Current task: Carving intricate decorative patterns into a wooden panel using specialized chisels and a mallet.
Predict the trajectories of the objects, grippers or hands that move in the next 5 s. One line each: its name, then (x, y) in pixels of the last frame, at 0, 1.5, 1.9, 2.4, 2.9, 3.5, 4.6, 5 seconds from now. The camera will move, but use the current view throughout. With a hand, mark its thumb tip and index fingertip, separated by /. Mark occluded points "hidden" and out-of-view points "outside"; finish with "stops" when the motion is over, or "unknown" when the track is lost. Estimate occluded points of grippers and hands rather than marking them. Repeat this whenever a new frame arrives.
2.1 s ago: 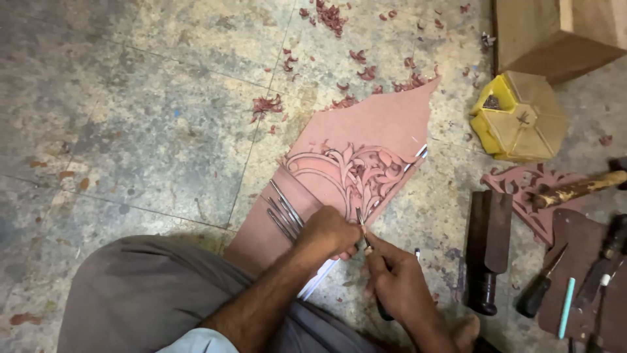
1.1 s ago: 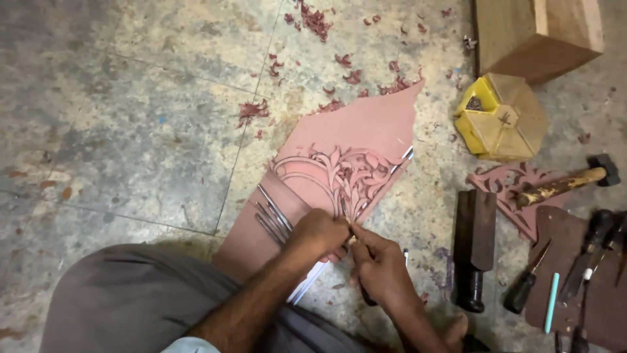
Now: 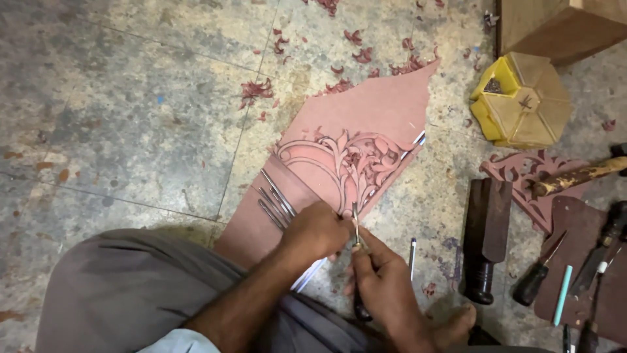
black-handled carving chisel with brass ferrule: (359, 253) (362, 235) (365, 230) (363, 226) (379, 202) (402, 223) (361, 256) (359, 255)
left hand: (352, 226)/(340, 240) (353, 207)/(347, 237) (352, 205)/(345, 238) (356, 208)/(345, 239) (354, 234)/(344, 237) (355, 258)/(348, 207) (355, 227)/(341, 235) (349, 222)/(341, 236)
right hand: (354, 255)/(352, 226) (360, 236)/(355, 213) (364, 230)/(358, 209) (362, 234)/(360, 212) (376, 203)/(374, 186) (392, 227)/(395, 212) (354, 258)/(357, 227) (351, 257)/(351, 225)

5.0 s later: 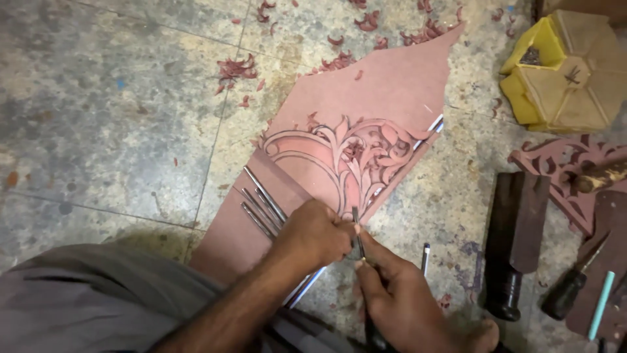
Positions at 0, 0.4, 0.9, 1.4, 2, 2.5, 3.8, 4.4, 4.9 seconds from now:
black-handled carving chisel with brass ferrule: (363, 265) (370, 264) (368, 258) (367, 248) (370, 252) (369, 235) (400, 231) (421, 216) (392, 265)
left hand: (353, 228)/(343, 242) (355, 230)/(344, 249) (354, 221)/(343, 247) (355, 216)/(351, 239) (358, 224)/(352, 244) (356, 210)/(346, 238) (369, 269)/(356, 273) (355, 275)/(361, 204) (353, 213)/(344, 161)
right hand: (354, 269)/(355, 229) (361, 268)/(359, 227) (364, 263)/(357, 220) (364, 249)/(356, 216) (367, 256)/(357, 219) (368, 241)/(364, 208) (392, 239)/(386, 209) (410, 225)/(418, 201) (382, 268)/(388, 246)

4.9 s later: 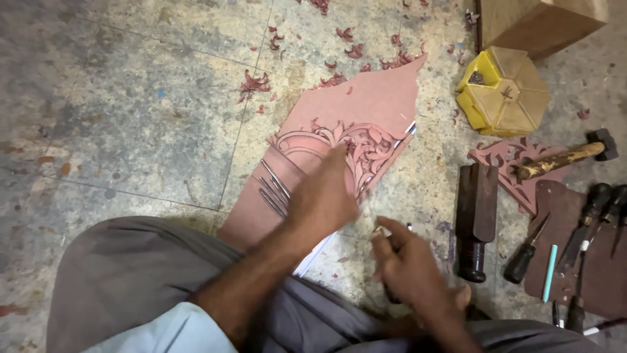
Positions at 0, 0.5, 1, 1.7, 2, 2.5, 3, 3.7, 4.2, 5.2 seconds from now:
black-handled carving chisel with brass ferrule: (380, 236) (356, 245) (351, 243) (358, 234) (357, 229) (358, 227) (359, 224) (360, 211) (390, 181) (357, 236)
left hand: (347, 186)/(338, 148) (347, 213)/(339, 230) (344, 211)/(340, 227) (349, 201)/(338, 224) (347, 201)/(338, 221) (349, 200)/(340, 223) (352, 197)/(341, 222) (348, 189)/(340, 221) (362, 248)/(350, 243) (348, 204)/(339, 224)
right hand: (372, 237)/(375, 223) (347, 244)/(343, 217) (346, 243)/(342, 210) (353, 234)/(350, 208) (353, 229)/(346, 201) (353, 227)/(350, 204) (353, 224)/(351, 202) (360, 214)/(356, 193) (383, 187)/(386, 169) (355, 239)/(358, 213)

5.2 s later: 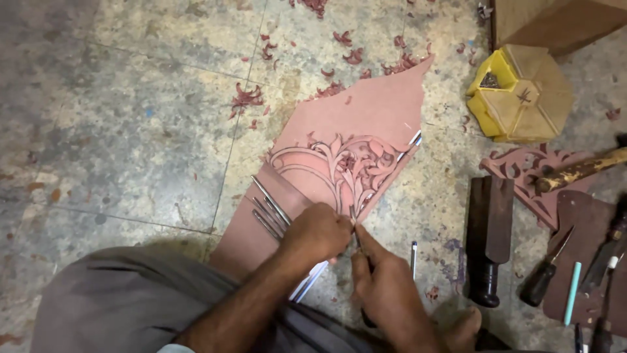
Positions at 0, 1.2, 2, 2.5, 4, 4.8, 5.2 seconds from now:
black-handled carving chisel with brass ferrule: (359, 253) (357, 241) (359, 232) (390, 191) (356, 263) stops
left hand: (349, 219)/(339, 239) (348, 212)/(343, 239) (350, 204)/(343, 240) (359, 243)/(355, 241) (350, 231)/(343, 253) (350, 230)/(340, 252) (348, 232)/(346, 247)
right hand: (356, 257)/(359, 228) (355, 242)/(356, 215) (361, 234)/(356, 208) (382, 199)/(385, 173) (353, 264)/(350, 231) (348, 256)/(348, 228) (350, 257)/(349, 231)

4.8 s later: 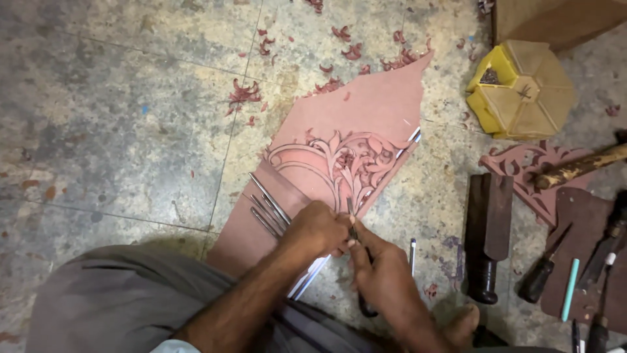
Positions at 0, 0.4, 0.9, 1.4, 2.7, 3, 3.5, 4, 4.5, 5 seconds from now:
black-handled carving chisel with brass ferrule: (354, 245) (358, 247) (365, 219) (372, 216) (414, 201) (414, 197) (411, 197) (407, 201) (392, 209) (378, 181)
left hand: (351, 218)/(341, 240) (349, 220)/(347, 235) (360, 224)/(344, 233) (360, 276)/(355, 256) (342, 221)/(353, 198) (341, 240)/(348, 209) (349, 241)/(354, 221) (355, 236)/(356, 222) (331, 154)/(341, 119) (355, 187)/(372, 183)
right hand: (349, 244)/(349, 216) (351, 245)/(350, 219) (364, 223)/(365, 207) (367, 221)/(369, 205) (404, 205)/(408, 192) (405, 204)/(410, 188) (403, 204)/(408, 188) (398, 207)/(405, 193) (389, 222)/(383, 202) (402, 162)/(409, 135)

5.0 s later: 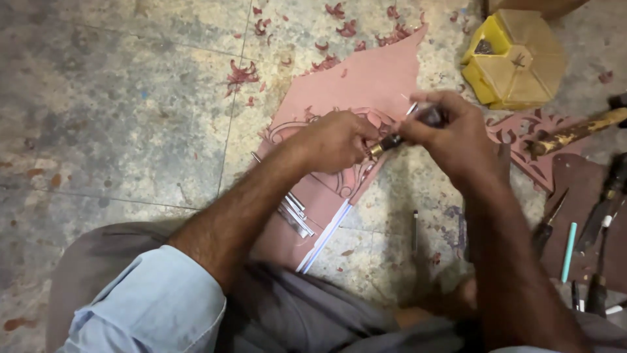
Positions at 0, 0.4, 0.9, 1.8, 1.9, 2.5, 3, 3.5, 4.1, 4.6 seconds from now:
black-handled carving chisel with brass ferrule: (380, 148) (354, 122) (360, 119) (359, 115) (359, 113) (362, 116) (365, 120) (361, 113) (367, 113) (368, 119)
left hand: (357, 155)/(374, 151) (359, 133)/(360, 116) (358, 136)/(365, 120) (364, 142)/(361, 127) (352, 132)/(351, 121) (356, 134)/(362, 116) (355, 142)/(360, 118) (355, 133)/(360, 113) (363, 133)/(370, 107) (364, 140)/(367, 119)
right hand: (403, 127)/(410, 100) (350, 83)/(361, 50) (357, 83)/(374, 63) (355, 79)/(371, 53) (358, 77)/(375, 50) (361, 82)/(380, 58) (366, 84)/(383, 62) (359, 82)/(382, 53) (367, 81)/(390, 55) (369, 88)/(386, 63)

